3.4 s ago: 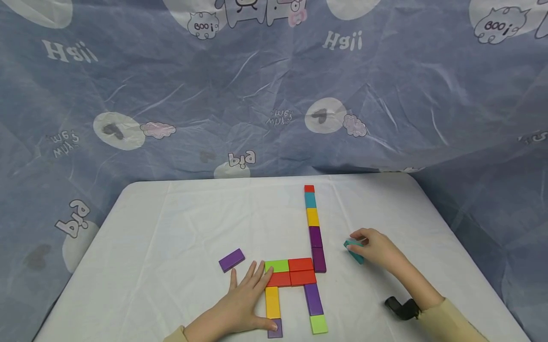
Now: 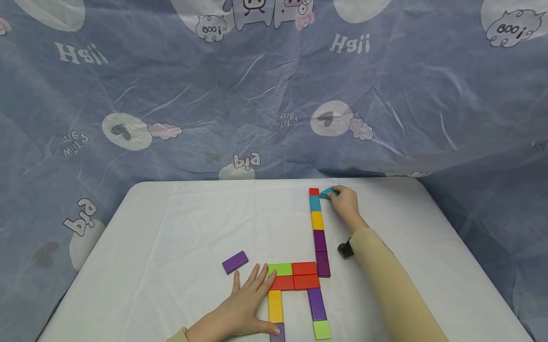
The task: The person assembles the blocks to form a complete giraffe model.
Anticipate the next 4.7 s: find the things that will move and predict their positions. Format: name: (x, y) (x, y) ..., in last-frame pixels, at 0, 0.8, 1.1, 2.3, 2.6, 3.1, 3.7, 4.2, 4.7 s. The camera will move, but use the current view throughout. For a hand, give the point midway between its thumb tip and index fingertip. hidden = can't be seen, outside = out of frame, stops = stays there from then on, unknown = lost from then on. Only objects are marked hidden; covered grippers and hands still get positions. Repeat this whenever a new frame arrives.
right hand: (338, 190) (337, 189) (341, 190) (326, 282) stops

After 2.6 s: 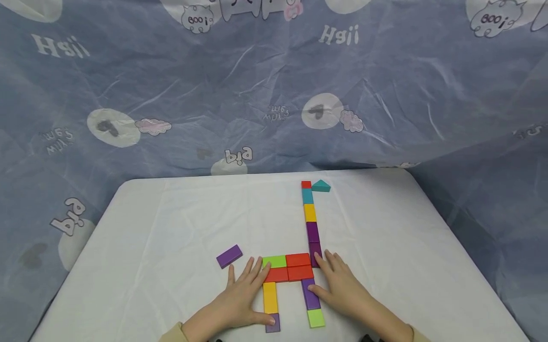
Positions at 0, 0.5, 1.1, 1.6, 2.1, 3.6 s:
purple rectangular block: (230, 256) (230, 256) (229, 256) (229, 256) (238, 262) (249, 269)
left hand: (280, 292) (280, 290) (253, 261) (235, 258) (244, 265) (256, 271)

